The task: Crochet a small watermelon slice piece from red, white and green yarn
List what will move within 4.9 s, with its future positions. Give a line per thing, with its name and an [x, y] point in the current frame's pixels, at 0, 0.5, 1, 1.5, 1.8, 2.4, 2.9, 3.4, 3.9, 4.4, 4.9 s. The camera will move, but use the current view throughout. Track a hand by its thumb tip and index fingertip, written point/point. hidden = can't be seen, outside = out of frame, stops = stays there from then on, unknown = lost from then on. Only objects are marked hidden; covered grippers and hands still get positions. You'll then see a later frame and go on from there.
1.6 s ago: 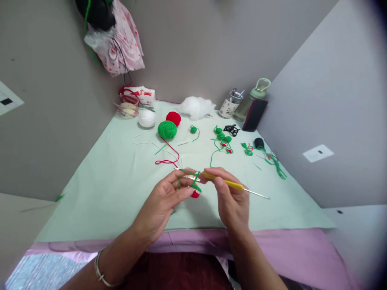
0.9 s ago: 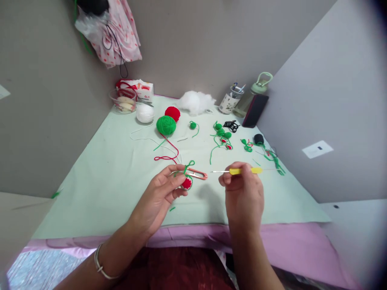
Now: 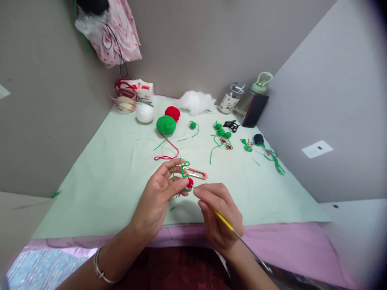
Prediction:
yellow-handled crochet hook: [224, 221] [222, 230] [219, 227] [233, 202] [226, 178] [244, 178] [240, 177] [243, 201] [245, 212] [245, 180] [243, 181]
crocheted watermelon slice piece: [189, 184] [188, 185] [191, 180] [197, 183] [208, 184] [226, 181] [218, 170] [208, 175] [206, 179] [203, 183] [195, 184]
short red yarn scrap: hidden [180, 194] hidden hidden hidden [179, 217] stops
left hand: [191, 176]/[184, 165] [186, 169]/[182, 165] [189, 175]/[184, 178] [195, 183]/[194, 189] [197, 186]/[197, 196] [161, 164]/[160, 173] [118, 124]/[155, 127] [205, 178]/[199, 176] [206, 183]/[196, 187] [201, 179]/[193, 184] [195, 186]/[187, 189]
right hand: [203, 201]/[193, 192] [199, 203]/[193, 195] [200, 203]/[195, 197] [211, 190]/[203, 183] [224, 175]/[215, 178] [243, 174]/[232, 176] [234, 169]/[225, 167] [223, 186]/[217, 179] [223, 191]/[216, 184] [239, 176]/[229, 179] [236, 176]/[227, 182]

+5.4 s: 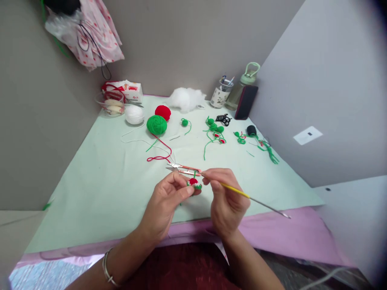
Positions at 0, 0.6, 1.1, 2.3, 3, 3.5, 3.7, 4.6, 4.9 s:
yellow-handled crochet hook: [235, 190] [228, 175] [220, 174] [219, 176] [208, 176] [209, 175] [207, 176] [206, 175] [215, 178]
crocheted watermelon slice piece: [194, 184] [200, 180] [204, 186] [198, 187] [195, 181] [196, 179] [195, 179] [195, 179] [210, 185]
left hand: [197, 185]/[185, 192] [189, 173]/[188, 176] [190, 179]/[188, 180] [195, 182]/[194, 182] [190, 179]/[187, 181] [193, 178]/[190, 179] [191, 179]/[188, 179] [182, 175]/[181, 167] [153, 153]/[159, 148]
right hand: [213, 178]/[205, 176] [202, 175]/[206, 174] [206, 178]/[210, 177] [201, 179]/[205, 178] [199, 178]/[200, 178] [198, 176]/[201, 174] [198, 177]/[200, 176] [197, 176]/[198, 175] [214, 181]/[214, 179]

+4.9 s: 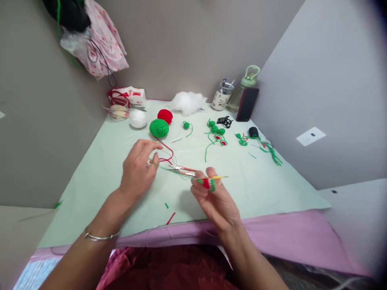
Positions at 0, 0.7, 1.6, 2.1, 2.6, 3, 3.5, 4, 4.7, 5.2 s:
yellow-handled crochet hook: [213, 178] [281, 181] [314, 180] [227, 140] [197, 142] [191, 146] [196, 148] [195, 140] [195, 140] [193, 158]
crocheted watermelon slice piece: [208, 184] [279, 185] [306, 188] [199, 141] [179, 145] [177, 151] stops
short red yarn scrap: [171, 218] hidden [223, 150] [229, 160] [234, 169] stops
left hand: [155, 155]/[160, 150] [174, 209]/[165, 213] [226, 139]/[226, 126] [197, 140]/[184, 146] [177, 148]/[178, 146] [173, 151]/[177, 154] [175, 151]/[177, 148] [177, 144]/[175, 149] [176, 144]/[176, 148] [178, 147]/[177, 147]
right hand: [211, 181]/[212, 179] [278, 181]/[278, 178] [304, 179]/[294, 179] [200, 136]/[199, 136] [180, 142]/[182, 144] [177, 149]/[178, 148] [179, 146]/[182, 148] [179, 148]/[181, 148] [180, 148]/[180, 146] [182, 152]/[176, 149]

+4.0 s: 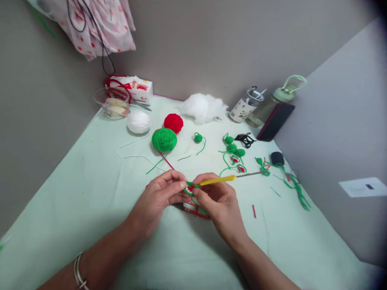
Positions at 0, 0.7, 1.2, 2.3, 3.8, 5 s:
yellow-handled crochet hook: [218, 180] [218, 181] [215, 221] [236, 206] outside outside
crocheted watermelon slice piece: [189, 189] [189, 189] [189, 192] [201, 205] [216, 284] [198, 271]
left hand: [189, 180]/[184, 184] [187, 180]/[186, 185] [190, 186]/[188, 187] [178, 167]/[173, 186] outside/[211, 219] [192, 262]/[193, 240]
right hand: [191, 189]/[194, 187] [192, 187]/[193, 186] [194, 197]/[188, 197] [201, 202]/[207, 203] outside outside

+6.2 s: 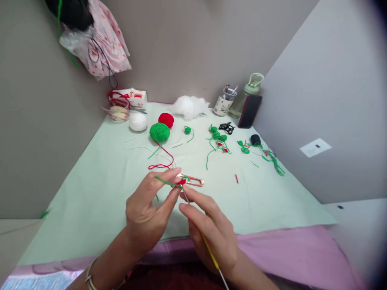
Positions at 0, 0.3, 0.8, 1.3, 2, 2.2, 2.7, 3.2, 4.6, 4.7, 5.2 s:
yellow-handled crochet hook: [209, 248] [215, 243] [230, 202] [227, 211] [222, 233] [225, 229] [224, 231] [233, 223] [239, 217] [238, 218] [232, 202]
crocheted watermelon slice piece: [181, 183] [182, 185] [182, 187] [181, 186] [189, 192] [186, 193] [183, 187] [186, 187] [189, 190] stops
left hand: [174, 188]/[179, 171] [179, 188]/[182, 170] [180, 187]/[184, 176] [181, 187]/[184, 172] [190, 190]/[189, 168] [189, 193]/[191, 169] [180, 187]/[191, 171] [183, 189]/[192, 174] [193, 188]/[194, 179] stops
right hand: [195, 219]/[177, 207] [198, 216]/[181, 206] [203, 199]/[193, 199] [202, 200]/[191, 200] [200, 210]/[189, 203] [201, 211]/[189, 202] [206, 212]/[191, 202] [210, 209]/[199, 203] [215, 205]/[208, 199] [215, 206]/[207, 200] [218, 197]/[212, 195]

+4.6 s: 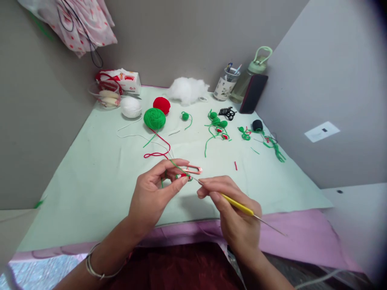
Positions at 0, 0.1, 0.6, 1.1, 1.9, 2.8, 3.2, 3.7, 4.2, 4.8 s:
yellow-handled crochet hook: [236, 204] [235, 206] [229, 190] [226, 200] [212, 239] [221, 232] [206, 239] [222, 221] [213, 226] [226, 221]
crocheted watermelon slice piece: [184, 177] [184, 177] [186, 178] [195, 183] [188, 178] [186, 176] [185, 176] [182, 178] [182, 177] [186, 185]
left hand: [189, 176]/[189, 166] [188, 176]/[189, 166] [189, 178]/[191, 168] [195, 181]/[185, 151] [186, 180]/[183, 158] [180, 179]/[185, 159] [183, 176]/[183, 159] [183, 176]/[182, 157] [186, 177]/[184, 156] [189, 182]/[191, 157]
right hand: [211, 192]/[203, 187] [211, 193]/[202, 188] [215, 184]/[208, 182] [206, 190]/[198, 181] [198, 210]/[186, 199] [202, 210]/[188, 200] [195, 209]/[182, 196] [200, 198]/[187, 194] [200, 195]/[185, 190] [203, 201]/[189, 194]

